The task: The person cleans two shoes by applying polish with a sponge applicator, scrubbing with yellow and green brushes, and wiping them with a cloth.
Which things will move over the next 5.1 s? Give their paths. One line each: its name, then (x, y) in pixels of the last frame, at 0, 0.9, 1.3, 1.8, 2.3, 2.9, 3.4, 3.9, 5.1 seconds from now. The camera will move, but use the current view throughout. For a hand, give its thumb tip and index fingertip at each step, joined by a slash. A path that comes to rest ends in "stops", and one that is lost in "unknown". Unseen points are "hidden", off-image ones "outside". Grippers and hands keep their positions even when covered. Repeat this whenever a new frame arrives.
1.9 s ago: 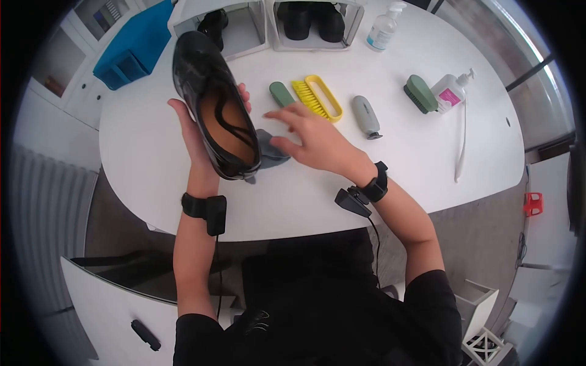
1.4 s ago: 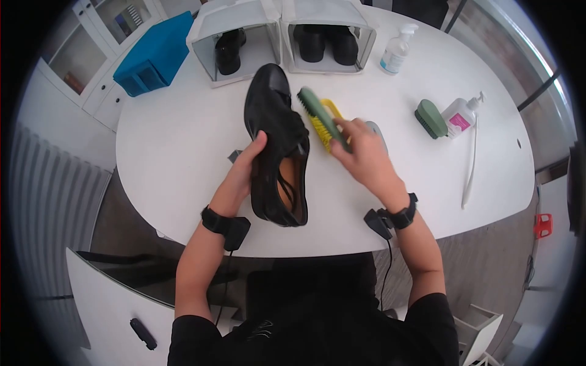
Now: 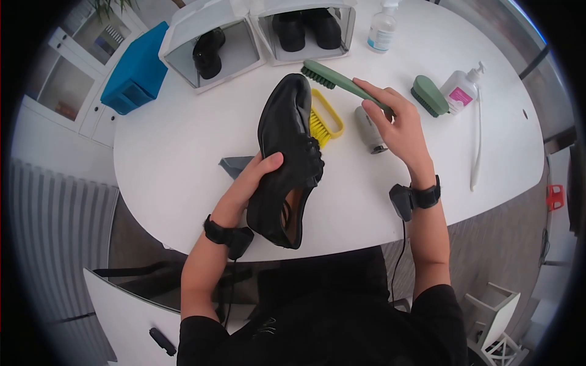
black leather shoe: (287, 157) (284, 156) (284, 155) (280, 153) (281, 158) (268, 155) (262, 152) (254, 150) (242, 145)
long green brush: (346, 86) (351, 87) (326, 113) (344, 90) (334, 100) (315, 118) (307, 121) (306, 120) (299, 117)
left hand: (280, 152)/(289, 148) (268, 140)/(302, 140) (255, 134)/(302, 137) (251, 130)/(302, 134) (248, 133)/(303, 137) (252, 134)/(294, 132) (244, 133)/(291, 129) (234, 136)/(288, 133) (219, 127)/(267, 117)
right hand: (365, 106)/(357, 87) (363, 102)/(357, 88) (339, 131)/(329, 108) (360, 103)/(355, 85) (345, 116)/(338, 93) (329, 137)/(318, 113) (326, 136)/(318, 105) (318, 145)/(311, 122) (319, 139)/(325, 125)

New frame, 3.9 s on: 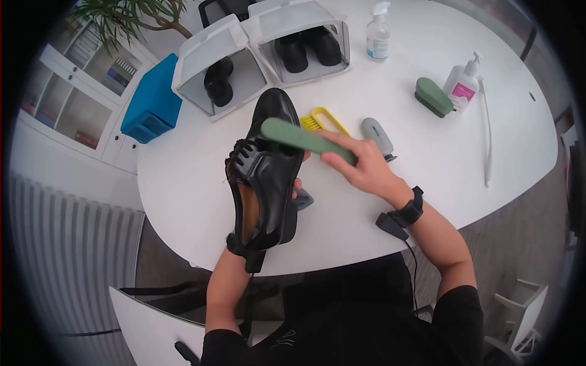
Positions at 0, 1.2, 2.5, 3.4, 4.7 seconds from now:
black leather shoe: (267, 171) (257, 168) (258, 163) (242, 163) (250, 150)
long green brush: (308, 141) (307, 137) (287, 187) (280, 195) (304, 201)
left hand: (247, 160)/(298, 153) (233, 153)/(277, 140) (259, 159)/(275, 136) (237, 150)/(253, 131) (223, 149)/(256, 140)
right hand: (324, 161)/(317, 141) (326, 156)/(331, 142) (308, 191)/(309, 179) (300, 210)/(299, 191) (331, 208)/(318, 189)

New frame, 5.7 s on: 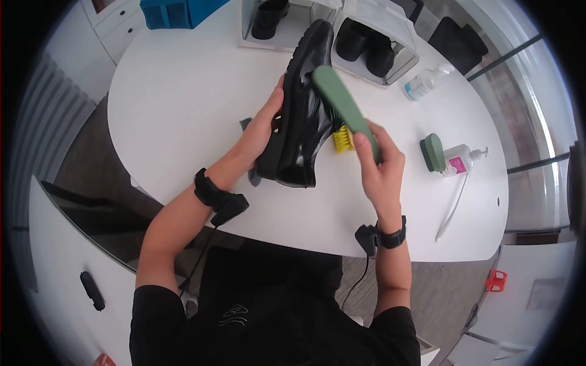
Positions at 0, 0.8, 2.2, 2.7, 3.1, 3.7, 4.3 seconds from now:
black leather shoe: (300, 110) (292, 102) (288, 101) (308, 130) (320, 157) (325, 159) (329, 153)
long green brush: (346, 110) (314, 169) (317, 145) (339, 159) stops
yellow scrub brush: (343, 138) (343, 138) (343, 138) (343, 125) (392, 119) (389, 119) (394, 124)
left hand: (281, 90)/(293, 87) (268, 81)/(272, 78) (257, 77)/(300, 99) (297, 125)/(306, 125) (327, 163)/(322, 141) (330, 175)/(325, 141) (327, 148)/(343, 148)
right hand: (352, 139)/(356, 125) (335, 177)/(337, 160) (318, 161)/(331, 148) (347, 133)/(366, 125) (401, 132)/(413, 113) (386, 134)/(402, 108) (393, 141)/(406, 112)

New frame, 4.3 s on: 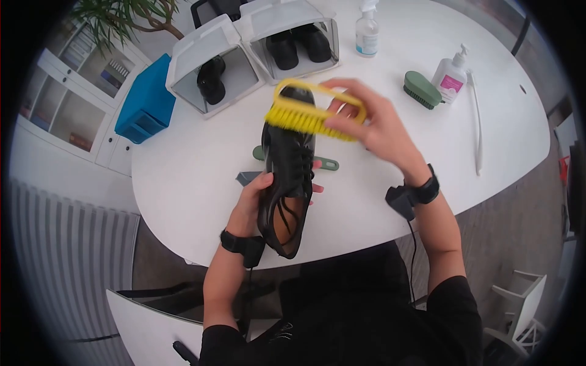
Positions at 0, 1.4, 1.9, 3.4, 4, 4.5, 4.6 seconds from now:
black leather shoe: (287, 171) (292, 168) (278, 167) (266, 160) (258, 164) (249, 155) (249, 153)
yellow scrub brush: (315, 110) (339, 89) (301, 122) (320, 106) (308, 118) (263, 200) (262, 197)
left hand: (271, 172)/(308, 155) (260, 167)/(314, 159) (241, 158)/(296, 145) (224, 148)/(283, 134) (223, 148)/(272, 132) (211, 153)/(262, 131) (211, 153)/(263, 131)
right hand: (329, 123)/(325, 88) (344, 96)/(351, 75) (311, 137)/(319, 103) (322, 117)/(338, 93) (312, 133)/(324, 103) (282, 215)/(272, 181) (279, 212)/(273, 176)

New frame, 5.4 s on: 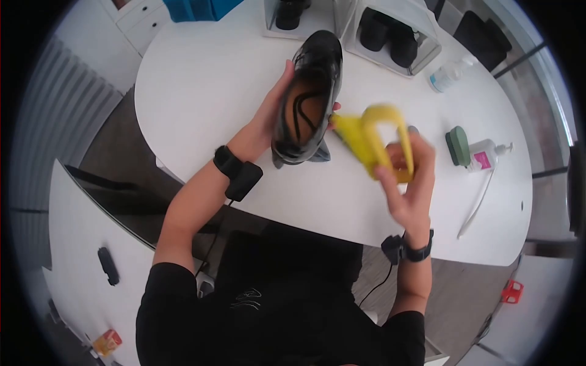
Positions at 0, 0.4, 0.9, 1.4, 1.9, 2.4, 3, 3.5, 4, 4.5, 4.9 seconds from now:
black leather shoe: (309, 96) (320, 101) (330, 115) (331, 120) (313, 96) (293, 87) (318, 101) (348, 132) (356, 145) (369, 155) (362, 147)
yellow scrub brush: (375, 143) (321, 188) (375, 99) (354, 102) (323, 197) (396, 125) (400, 140) stops
gray polish applicator bottle: (413, 133) (413, 133) (413, 133) (413, 133) (413, 133) hidden hidden (432, 120) (409, 138) (465, 103) (429, 131)
left hand: (288, 60)/(335, 84) (297, 61)/(329, 79) (312, 74)/(342, 98) (311, 76)/(334, 92) (296, 60)/(331, 75) (269, 56)/(313, 69) (292, 70)/(336, 100) (353, 137)/(348, 132) (369, 158)/(357, 118) (373, 174)/(370, 124) (369, 155)/(365, 139)
right hand: (379, 162)/(404, 130) (349, 200)/(331, 169) (379, 124)/(389, 86) (377, 123)/(367, 90) (355, 208)/(321, 186) (390, 141)/(402, 127) (395, 124)/(408, 120) (429, 117)/(432, 115) (401, 147)/(415, 123) (457, 105)/(471, 100) (420, 143)/(435, 127)

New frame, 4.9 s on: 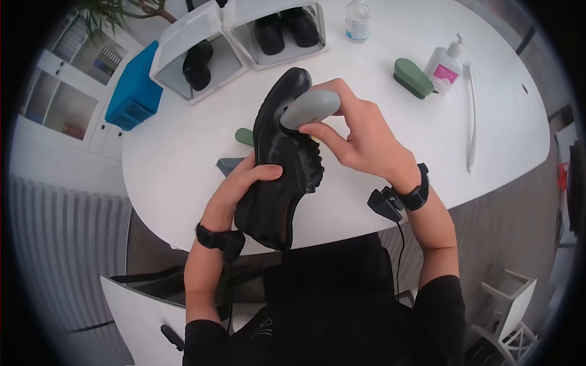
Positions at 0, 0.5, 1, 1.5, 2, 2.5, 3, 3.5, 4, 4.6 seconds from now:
black leather shoe: (280, 160) (285, 162) (283, 148) (283, 150) (279, 153) (276, 154) (274, 151) (268, 149) (263, 145) (256, 145)
gray polish applicator bottle: (309, 109) (345, 48) (313, 98) (320, 96) (344, 63) (333, 55) (329, 67) (331, 77) (339, 83) (293, 145)
left hand: (280, 168)/(288, 148) (276, 172)/(287, 161) (261, 139)/(298, 139) (259, 136)/(304, 137) (254, 133)/(303, 133) (246, 129)/(305, 135) (239, 131)/(300, 130) (251, 132)/(292, 129) (265, 130)/(291, 126) (245, 136)/(281, 131)
right hand: (305, 129)/(310, 101) (335, 59)/(353, 47) (303, 122)/(308, 92) (309, 119)/(326, 92) (329, 79)/(350, 61) (322, 71)/(340, 53) (314, 82)/(335, 62) (318, 88)/(338, 73) (321, 95)/(343, 79) (285, 162)/(300, 131)

